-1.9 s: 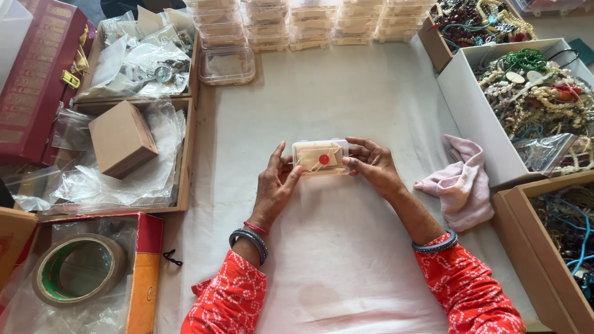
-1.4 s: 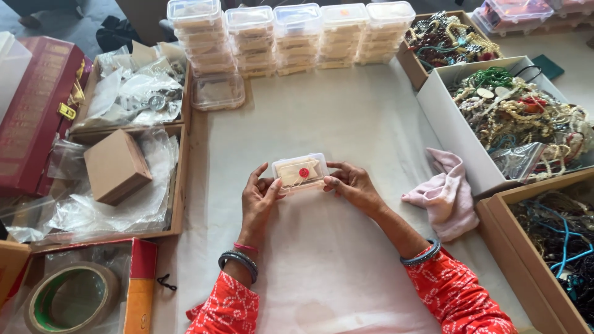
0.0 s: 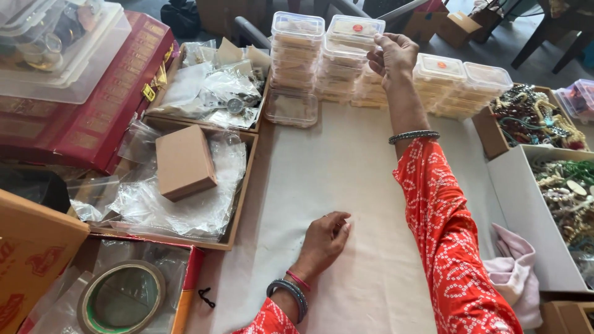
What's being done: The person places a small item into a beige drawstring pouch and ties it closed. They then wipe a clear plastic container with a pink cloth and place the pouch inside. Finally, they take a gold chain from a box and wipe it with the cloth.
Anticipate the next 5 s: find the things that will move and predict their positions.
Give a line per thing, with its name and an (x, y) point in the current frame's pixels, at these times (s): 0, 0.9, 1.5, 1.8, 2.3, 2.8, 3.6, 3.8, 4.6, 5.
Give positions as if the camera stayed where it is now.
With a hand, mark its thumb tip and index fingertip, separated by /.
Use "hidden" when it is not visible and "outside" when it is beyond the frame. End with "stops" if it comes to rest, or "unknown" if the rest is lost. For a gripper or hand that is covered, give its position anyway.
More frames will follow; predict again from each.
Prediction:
right hand: (378, 34)/(380, 35) (374, 39)/(374, 38) (427, 141)/(425, 134) (501, 269)/(501, 253) outside outside outside outside outside outside

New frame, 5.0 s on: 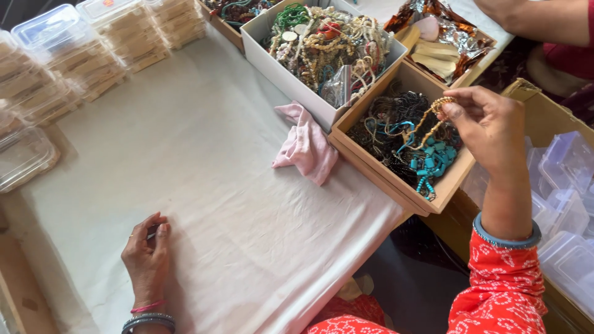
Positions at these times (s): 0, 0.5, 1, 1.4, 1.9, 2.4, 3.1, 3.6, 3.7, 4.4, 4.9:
pink cloth: (304, 146) (304, 146) (300, 126) (293, 133) (205, 191) (243, 147) (231, 154) (245, 140) (245, 137) (236, 141) (249, 132)
gold chain: (432, 121) (268, 196) (209, 207) (210, 206) (206, 204) (201, 203) (195, 205) (189, 202) (190, 200) (199, 166) (204, 168)
left hand: (162, 225)/(159, 214) (161, 221)/(157, 211) (169, 220)/(164, 209) (190, 238)/(179, 225) (181, 242)/(172, 231) (175, 237)/(169, 237) (175, 237)/(168, 237) (176, 240)/(170, 241) (178, 236)/(171, 237) (186, 153)/(178, 151) (170, 188)/(166, 187)
right hand: (448, 104)/(446, 94) (278, 171)/(272, 153) (289, 160)/(291, 129) (291, 153)/(284, 139) (194, 240)/(175, 223) (234, 157)/(231, 144) (235, 168)/(220, 156) (251, 145)/(240, 140) (254, 141)/(243, 135) (247, 145)/(236, 140) (256, 130)/(244, 123)

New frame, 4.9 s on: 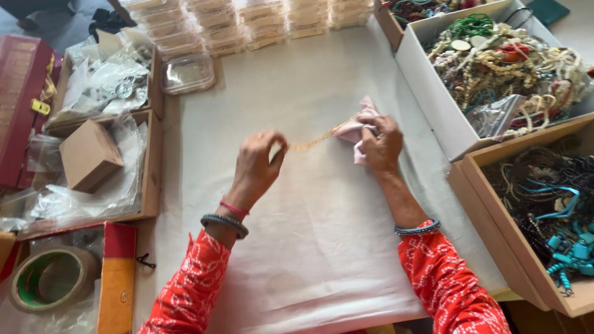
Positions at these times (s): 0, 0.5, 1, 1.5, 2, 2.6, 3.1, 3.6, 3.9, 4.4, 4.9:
pink cloth: (360, 129) (271, 172) (333, 125) (354, 122) (318, 138) (299, 153) (275, 170) (354, 127) (353, 127) (350, 127) (285, 179)
gold chain: (316, 141) (311, 143) (294, 165) (301, 168) (293, 175) (289, 178) (323, 152) (296, 163) (297, 175) (301, 176) (300, 147)
left hand: (283, 145)/(281, 142) (269, 187)/(265, 180) (270, 197)/(270, 193) (268, 197)/(268, 194) (274, 196)/(267, 194) (274, 193)/(267, 190) (275, 198)/(269, 189) (268, 173)/(262, 172) (296, 152)/(285, 147) (297, 191)/(294, 171) (301, 239)/(306, 218)
right hand: (369, 129)/(362, 118) (300, 192)/(275, 181) (342, 151)/(325, 133) (359, 139)/(351, 121) (334, 147)/(321, 135) (321, 165)/(307, 152) (299, 182)/(278, 174) (366, 136)/(355, 123) (365, 136)/(354, 124) (364, 135)/(353, 124) (304, 187)/(290, 180)

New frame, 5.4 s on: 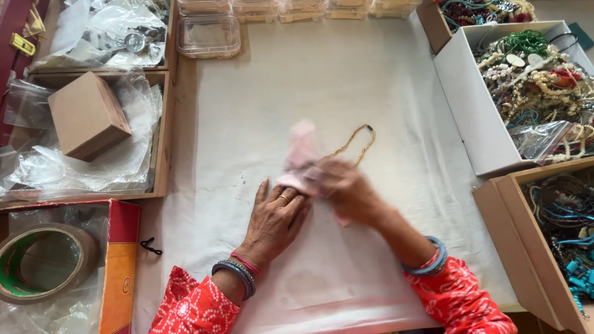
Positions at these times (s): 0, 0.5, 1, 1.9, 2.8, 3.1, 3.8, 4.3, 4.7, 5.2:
pink cloth: (303, 162) (393, 125) (337, 142) (369, 136) (400, 128) (400, 129) (404, 121) (318, 148) (372, 124) (334, 142)
gold chain: (353, 146) (337, 166) (318, 180) (329, 173) (304, 182) (292, 185) (342, 149) (353, 137) (331, 165) (320, 173)
left hand: (305, 209)/(306, 195) (299, 204)/(297, 196) (296, 203)/(294, 193) (294, 201)/(293, 191) (383, 162)/(369, 150) (370, 148)/(367, 141) (299, 180)/(295, 158) (304, 191)/(301, 191) (302, 188)/(300, 186) (302, 188)/(302, 187)
right hand: (333, 179)/(315, 169) (390, 140)/(388, 123) (349, 164)/(342, 149) (375, 150)/(373, 139) (410, 134)/(407, 125) (410, 135)/(407, 125) (412, 133)/(409, 119) (336, 172)/(327, 156) (376, 149)/(375, 131) (354, 157)/(344, 142)

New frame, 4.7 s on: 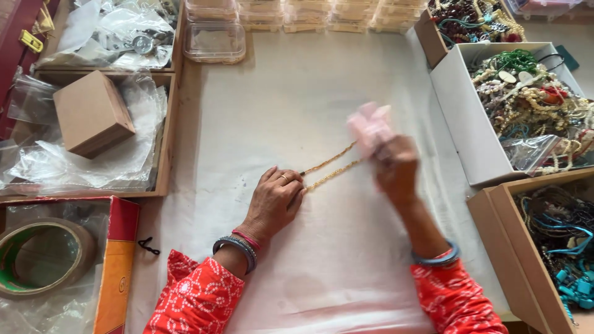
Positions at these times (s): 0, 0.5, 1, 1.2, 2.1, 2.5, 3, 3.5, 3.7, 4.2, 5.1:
pink cloth: (371, 130) (334, 146) (306, 157) (329, 155) (379, 146) (388, 139) (388, 136) (338, 155) (384, 145) (318, 162) (366, 144)
gold chain: (330, 168) (320, 175) (362, 154) (344, 162) (344, 169) (357, 160) (335, 160) (315, 180) (334, 159) (351, 148) (329, 167)
left hand: (302, 190)/(300, 188) (302, 190)/(302, 188) (301, 190)/(302, 182) (300, 190)/(299, 187) (319, 170)/(319, 165) (358, 114)/(351, 114) (301, 195)/(309, 189) (297, 201)/(300, 198) stops
right hand: (375, 154)/(374, 137) (353, 161)/(344, 146) (322, 189)/(312, 170) (344, 167)/(337, 159) (393, 140)/(389, 131) (409, 132)/(409, 123) (408, 130)/(408, 123) (344, 171)/(327, 159) (385, 151)/(374, 135) (335, 183)/(314, 173) (374, 154)/(367, 144)

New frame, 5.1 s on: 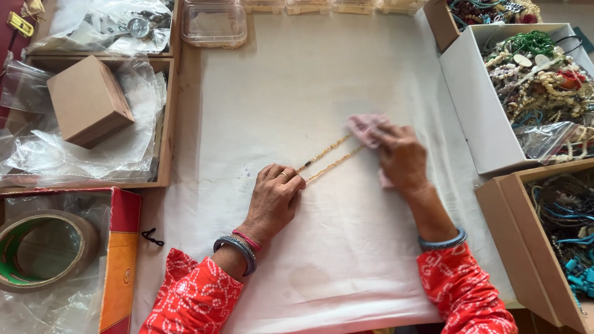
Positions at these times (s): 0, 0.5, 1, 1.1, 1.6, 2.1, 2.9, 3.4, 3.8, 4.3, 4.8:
pink cloth: (369, 134) (394, 122) (392, 122) (392, 122) (393, 122) (361, 142) (350, 137) (325, 158) (385, 126) (318, 159) (322, 150)
gold chain: (332, 158) (346, 150) (364, 132) (395, 96) (333, 161) (326, 158) (316, 167) (363, 142) (336, 156) (360, 142) (349, 149)
left hand: (298, 189)/(300, 187) (310, 166)/(306, 155) (364, 96)/(370, 76) (397, 78)/(413, 51) (308, 184)/(311, 181) (300, 186)/(299, 183) (299, 182)/(293, 182) (299, 181)/(298, 173) (299, 183)/(294, 178) (291, 180)/(285, 160) (295, 180)/(287, 164)
right hand: (378, 144)/(370, 134) (392, 131)/(402, 114) (392, 133)/(399, 115) (393, 133)/(399, 115) (396, 132)/(397, 117) (373, 152)/(361, 136) (352, 156)/(337, 143) (320, 188)/(306, 173) (385, 148)/(374, 131) (318, 188)/(301, 171) (338, 170)/(327, 152)

